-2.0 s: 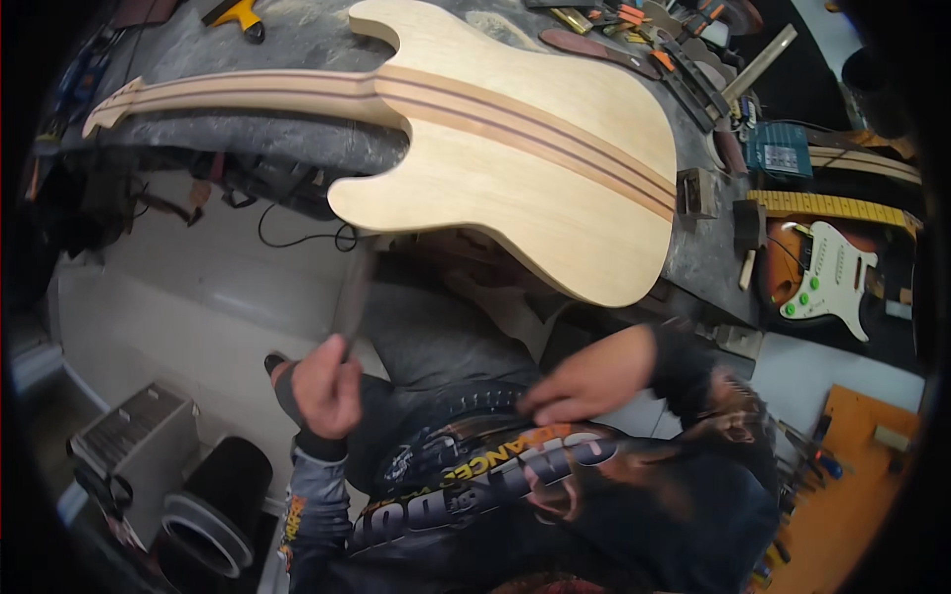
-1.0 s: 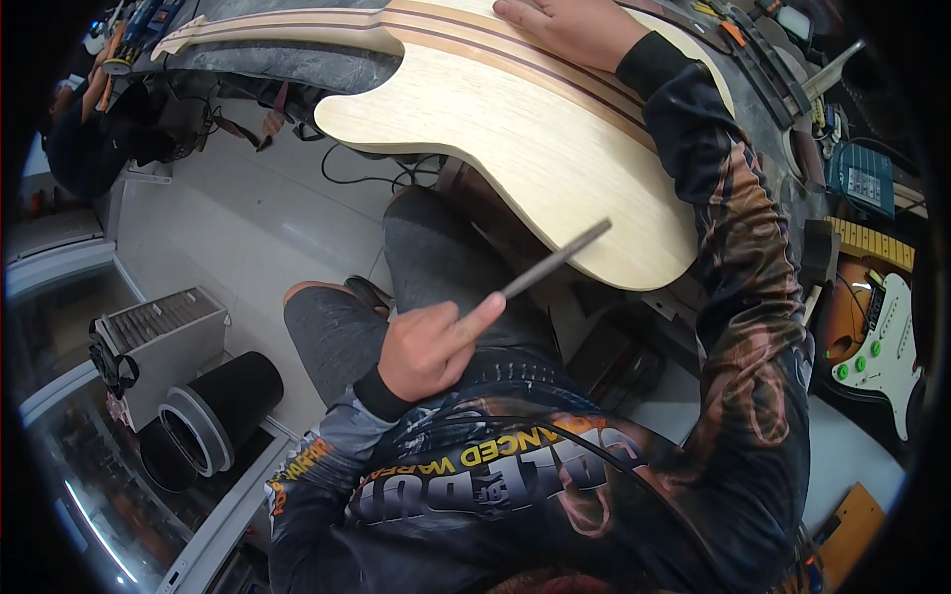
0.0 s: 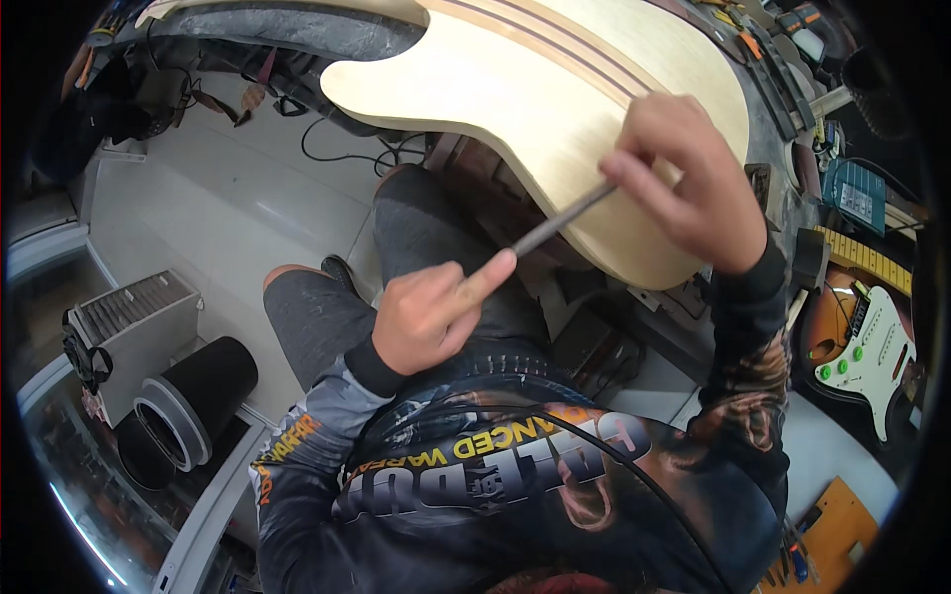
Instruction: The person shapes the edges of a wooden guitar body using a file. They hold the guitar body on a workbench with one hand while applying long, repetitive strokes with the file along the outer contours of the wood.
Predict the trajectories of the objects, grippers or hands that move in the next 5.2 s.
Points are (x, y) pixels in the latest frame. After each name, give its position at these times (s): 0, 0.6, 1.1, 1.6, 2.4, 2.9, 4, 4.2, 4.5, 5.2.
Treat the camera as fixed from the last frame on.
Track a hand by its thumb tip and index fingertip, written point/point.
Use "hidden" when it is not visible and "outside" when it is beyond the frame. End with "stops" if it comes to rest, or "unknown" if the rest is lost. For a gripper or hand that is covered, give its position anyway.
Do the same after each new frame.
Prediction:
unfinished wooden guitar with striped neck: (520, 33) (520, 33) (529, 39) (557, 65) (557, 65) (543, 52) (534, 42) stops
wide metal file with wooden handle: (547, 230) (558, 238) (519, 243) (521, 270) (536, 240) (512, 249) (506, 227) (504, 223) (495, 152) (472, 88)
left hand: (465, 292)/(509, 250) (473, 295)/(517, 256) (451, 297)/(483, 258) (450, 317)/(492, 288) (454, 314)/(500, 262) (439, 318)/(476, 267) unknown
right hand: (607, 167)/(635, 164) (657, 94)/(660, 93) (621, 1)/outside (630, 2)/(646, 10) (634, 1)/(650, 13) (638, 10)/(652, 14) stops

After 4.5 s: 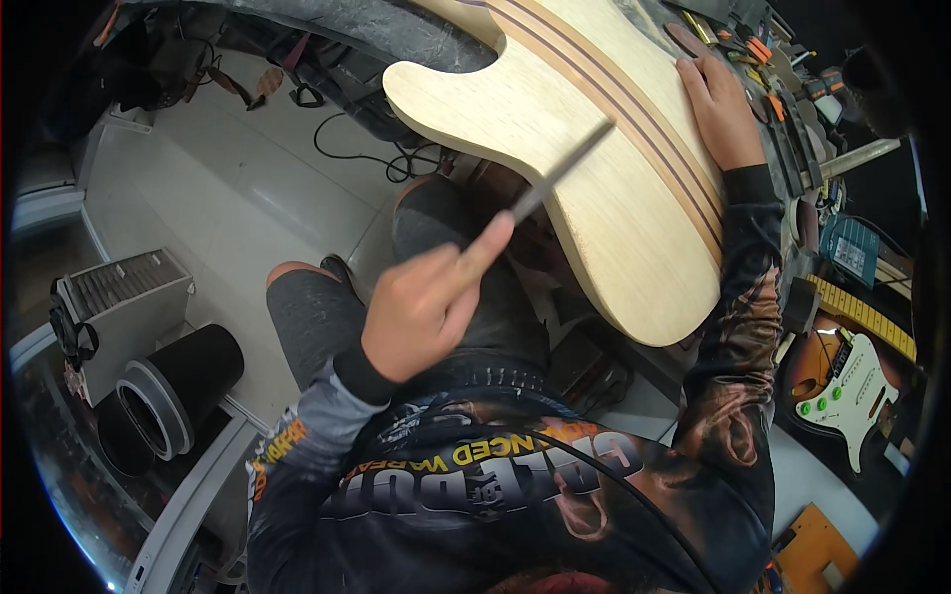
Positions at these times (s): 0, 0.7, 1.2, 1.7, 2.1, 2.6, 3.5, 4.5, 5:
wide metal file with wooden handle: (544, 187) (531, 121) (494, 90) (498, 108) (490, 123) (438, 64) (485, 119) (503, 142) (454, 52)
left hand: (464, 279)/(505, 215) (469, 242)/(506, 171) (449, 211)/(471, 134) (452, 241)/(481, 157) (444, 243)/(465, 165) (433, 212)/(435, 125) (461, 218)/(463, 158) (461, 251)/(477, 184) (444, 199)/(450, 103)
right hand: (682, 68)/(690, 68) (680, 63)/(688, 68) (681, 56)/(687, 59) (611, 19)/(611, 8) (606, 13)/(618, 15) unknown

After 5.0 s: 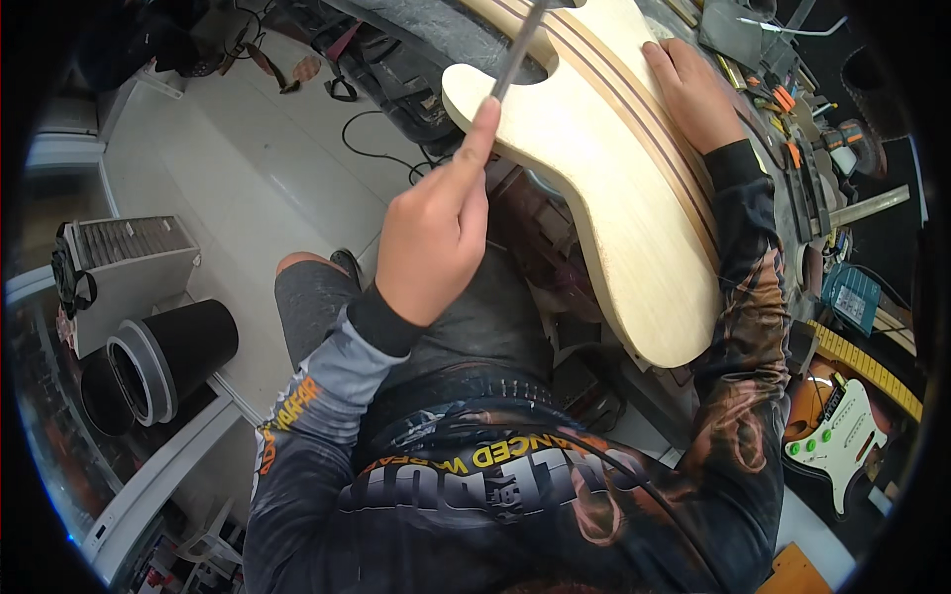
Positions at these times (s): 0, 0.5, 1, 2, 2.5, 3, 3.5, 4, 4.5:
unfinished wooden guitar with striped neck: (614, 92) (616, 100) (642, 130) stops
wide metal file with wooden handle: (511, 64) (422, 38) (346, 43) hidden (796, 71) hidden hidden hidden hidden
left hand: (478, 201)/(502, 110) (428, 143)/(407, 71) (375, 90)/(337, 44) (604, 85)/(652, 49) (766, 113)/(767, 116) (786, 257)/(842, 177) (442, 83)/(465, 45) (294, 88)/(300, 78) (385, 215)/(392, 209)
right hand: (651, 49)/(659, 52) (647, 53)/(658, 56) (405, 267)/(387, 155) unknown

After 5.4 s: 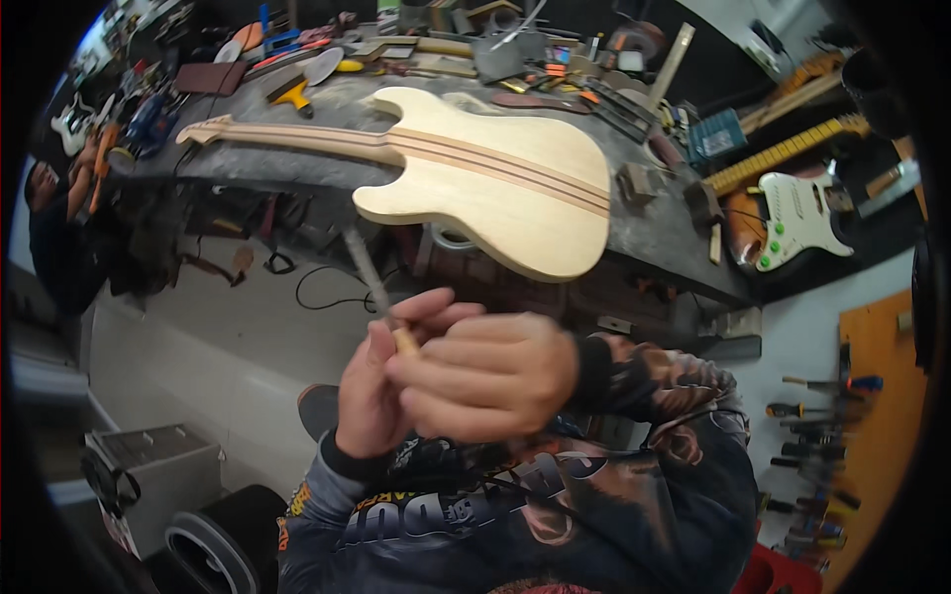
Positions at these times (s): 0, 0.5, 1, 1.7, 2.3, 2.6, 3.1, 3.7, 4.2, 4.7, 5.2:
unfinished wooden guitar with striped neck: (468, 163) (450, 161) (447, 156) (447, 157) (447, 160) (451, 156) (454, 153) (456, 146) stops
slim metal file with wooden handle: (374, 285) (323, 267) (450, 262) (486, 234) (502, 268) (494, 257) (484, 265) (454, 190) (441, 184) (464, 221) (455, 215)
left hand: (373, 312)/(441, 291) (345, 328)/(354, 314) (434, 333)/(428, 296) (457, 324)/(467, 278) (460, 343)/(477, 300) (462, 334)/(473, 292) (454, 335)/(460, 299) (447, 268)/(442, 229) (440, 263)/(433, 217) (454, 300)/(455, 259) (444, 293)/(445, 254)
right hand: (431, 407)/(419, 395) (417, 190)/(414, 146) (519, 127)/(502, 123) (501, 131)/(502, 125) (501, 132)/(502, 124) (500, 122)/(496, 112) stops

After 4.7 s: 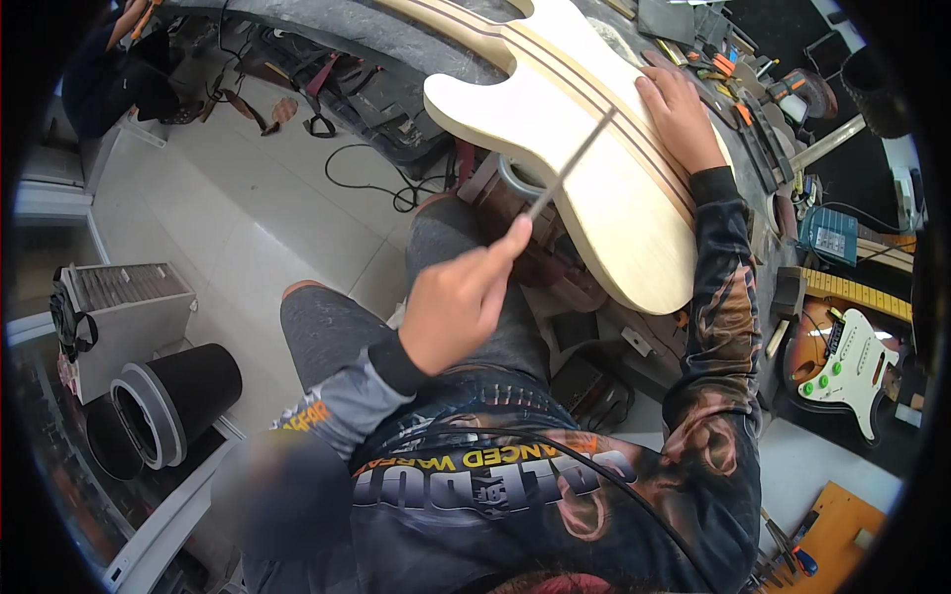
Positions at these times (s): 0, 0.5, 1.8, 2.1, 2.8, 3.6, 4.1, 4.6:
unfinished wooden guitar with striped neck: (574, 83) (578, 83) (582, 80) (585, 79) (576, 88) (590, 94) stops
slim metal file with wooden handle: (559, 178) (550, 164) (557, 115) (552, 145) (495, 134) (469, 146) (481, 160) (475, 118)
left hand: (501, 266)/(526, 219) (492, 250)/(516, 206) (510, 199)/(516, 156) (505, 221)/(518, 178) (460, 231)/(468, 187) (431, 225)/(439, 165) (419, 246)/(436, 191) (418, 215)/(433, 151)
right hand: (643, 83)/(644, 72) (644, 82)/(645, 67) (648, 82)/(649, 70) (636, 73)/(636, 59) (578, 40)/(598, 30) (592, 48)/(609, 39) stops

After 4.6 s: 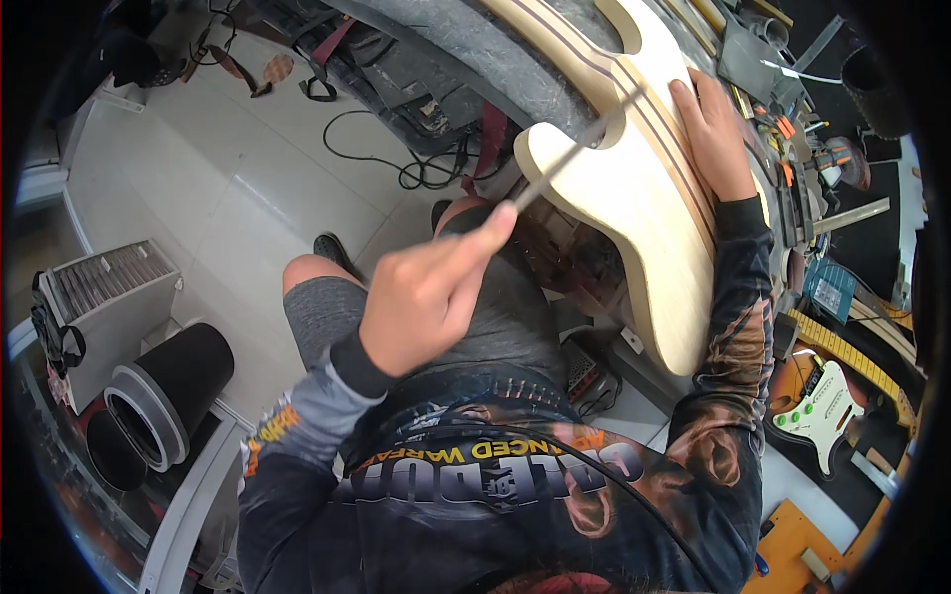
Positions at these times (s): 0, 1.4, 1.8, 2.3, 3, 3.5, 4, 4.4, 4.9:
slim metal file with wooden handle: (559, 166) (561, 156) (570, 150) (570, 210) (449, 67) (432, 133) (522, 180) (537, 119) (542, 137)
left hand: (478, 263)/(512, 205) (509, 240)/(527, 201) (509, 232)/(526, 198) (491, 279)/(519, 249) (441, 150)/(435, 92) (424, 223)/(425, 182) (471, 260)/(477, 209) (474, 226)/(504, 164) (469, 236)/(501, 174)
right hand: (676, 86)/(683, 73) (684, 77)/(687, 64) (680, 76)/(684, 65) (677, 79)/(686, 66) (666, 94)/(681, 60) (526, 115)/(545, 106) (646, 171)/(656, 107) (668, 99)/(688, 66) (670, 102)/(691, 69)

